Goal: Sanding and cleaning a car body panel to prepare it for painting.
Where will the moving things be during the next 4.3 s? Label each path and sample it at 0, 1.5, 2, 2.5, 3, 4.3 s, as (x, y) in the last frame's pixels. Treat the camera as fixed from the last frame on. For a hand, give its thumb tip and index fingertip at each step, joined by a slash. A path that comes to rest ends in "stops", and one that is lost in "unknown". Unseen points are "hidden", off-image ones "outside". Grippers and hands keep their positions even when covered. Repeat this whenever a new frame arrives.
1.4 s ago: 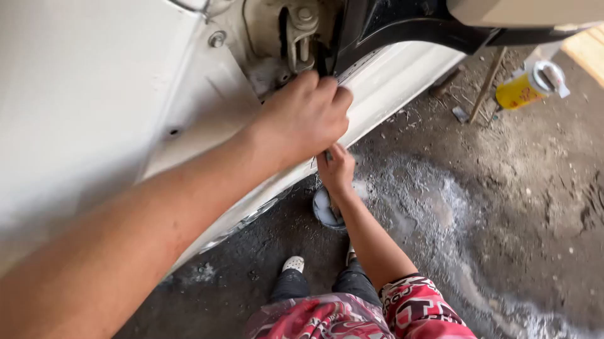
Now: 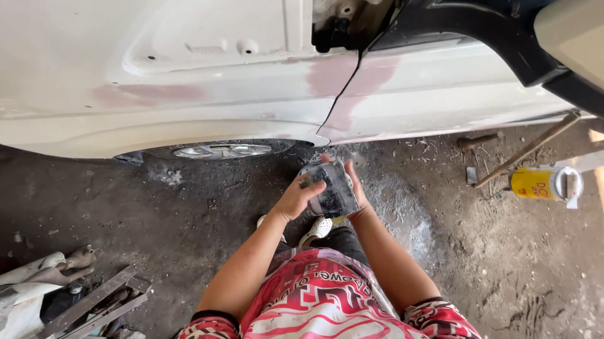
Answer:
gray sandpaper with yellow backing: (331, 188) (320, 131) (323, 133) (320, 134) (319, 138) (326, 132)
left hand: (323, 185)/(329, 172) (324, 144)/(321, 136) (325, 139)/(320, 128) (322, 141)/(319, 131) (323, 142)/(319, 135) (327, 138)/(322, 129)
right hand: (351, 160)/(322, 156) (405, 94)/(400, 89) (407, 91)/(401, 86) (410, 92)/(407, 81) (408, 86)/(405, 82) (408, 92)/(404, 81)

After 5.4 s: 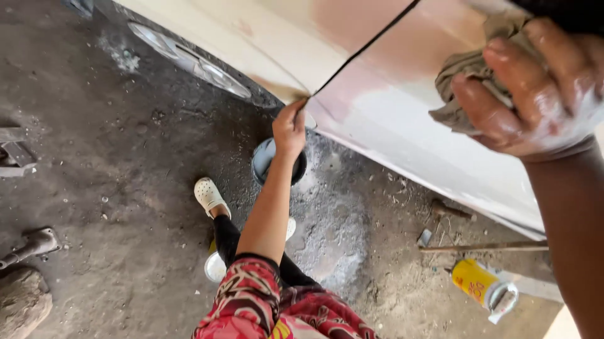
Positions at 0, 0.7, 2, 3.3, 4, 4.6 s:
gray sandpaper with yellow backing: (303, 105) (313, 98) (299, 104) stops

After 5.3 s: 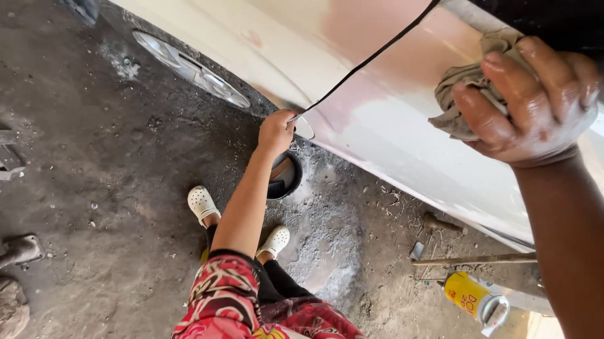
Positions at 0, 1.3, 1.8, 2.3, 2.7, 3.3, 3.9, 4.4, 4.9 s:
crumpled gray rag: (462, 92) (468, 105) (469, 112) (468, 116) (466, 115) (464, 119) (466, 121) (469, 118) (464, 121)
gray sandpaper with yellow backing: (294, 118) (303, 104) (329, 93) (311, 99) (327, 99) (326, 88) (300, 107) (313, 106) (326, 100)
left hand: (294, 117)/(296, 110) (305, 106)/(313, 98) (317, 97)/(322, 90) (311, 101)/(320, 96) (314, 101)/(321, 95) (327, 88)/(335, 82) (302, 109)/(308, 102) (304, 113)/(308, 107) (314, 109)/(327, 95)
right hand: (453, 107)/(458, 88) (469, 112)/(467, 106) (464, 122)/(464, 107) (456, 127)/(458, 112) (457, 123)/(463, 109) (466, 127)/(463, 114) (470, 129)/(469, 119) (466, 129)/(467, 120) (470, 124)/(466, 117)

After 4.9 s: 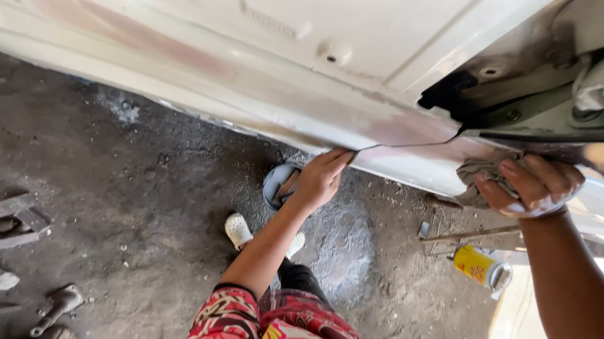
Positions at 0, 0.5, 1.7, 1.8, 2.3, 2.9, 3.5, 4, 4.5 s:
gray sandpaper with yellow backing: (352, 156) (370, 139) (444, 142) (421, 147) (416, 150) (402, 152) (462, 135) (473, 133) (473, 131)
left hand: (342, 164)/(353, 153) (355, 152)/(366, 142) (406, 160)/(429, 139) (390, 162)/(410, 144) (393, 163)/(414, 149) (390, 162)/(405, 149) (448, 148)/(453, 140) (461, 150)/(459, 147) (464, 144)/(464, 141)
right hand: (482, 179)/(480, 179) (480, 175)/(483, 175) (475, 176)/(476, 175) (477, 176)/(478, 175) (475, 176)/(475, 177) (472, 171)/(473, 173) (476, 177)/(485, 174) (475, 188)/(487, 180) (471, 193)/(490, 180)

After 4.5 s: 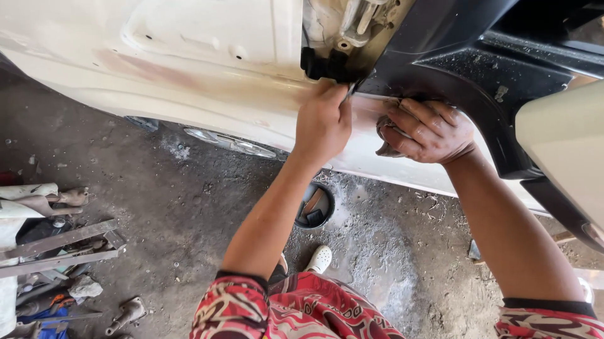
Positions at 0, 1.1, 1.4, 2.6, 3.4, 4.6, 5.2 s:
crumpled gray rag: (387, 134) (388, 134) (388, 134) (391, 133) (409, 136) (341, 117) (322, 162)
gray sandpaper with yellow backing: (351, 89) (337, 111) (329, 115) (319, 126) (330, 119) (270, 177) (223, 201)
left hand: (348, 100)/(347, 98) (341, 120)/(343, 111) (338, 129)/(340, 119) (322, 129)/(321, 123) (328, 124)/(331, 119) (259, 189)/(259, 185) (216, 204)/(216, 200)
right hand: (379, 143)/(384, 127) (392, 130)/(387, 129) (391, 131)/(386, 129) (393, 133)/(388, 130) (411, 137)/(408, 134) (333, 115)/(333, 115) (319, 165)/(320, 155)

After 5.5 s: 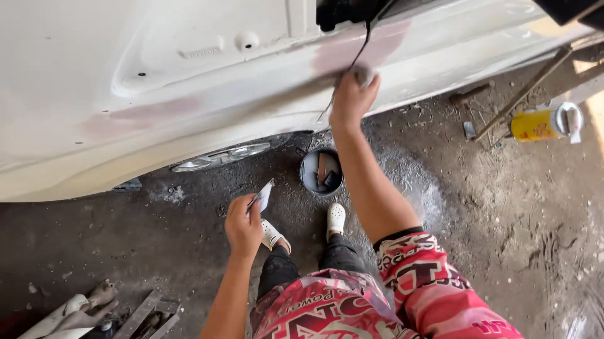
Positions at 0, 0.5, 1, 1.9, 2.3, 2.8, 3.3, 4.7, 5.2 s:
crumpled gray rag: (362, 74) (340, 102) (309, 137) (421, 154) (427, 167) (392, 161) (360, 163) (371, 183) (393, 188)
gray sandpaper with yellow backing: (263, 196) (274, 202) (285, 214) (381, 167) (391, 174) (359, 157) (345, 155) (352, 168) (357, 175)
square metal scraper plate: hidden hidden hidden hidden hidden hidden hidden (328, 184) (341, 178)
left hand: (256, 200)/(254, 196) (269, 203)/(267, 199) (286, 212)/(283, 208) (376, 152)/(375, 150) (386, 155)/(384, 154) (348, 147)/(348, 149) (345, 161)/(342, 168) (316, 171)/(321, 172) (328, 167)/(331, 168)
right hand: (351, 72)/(357, 68) (330, 107)/(352, 95) (318, 124)/(316, 126) (423, 146)/(421, 137) (411, 174)/(405, 167) (401, 151)/(386, 151) (346, 170)/(360, 163) (371, 171)/(368, 172) (394, 174)/(388, 181)

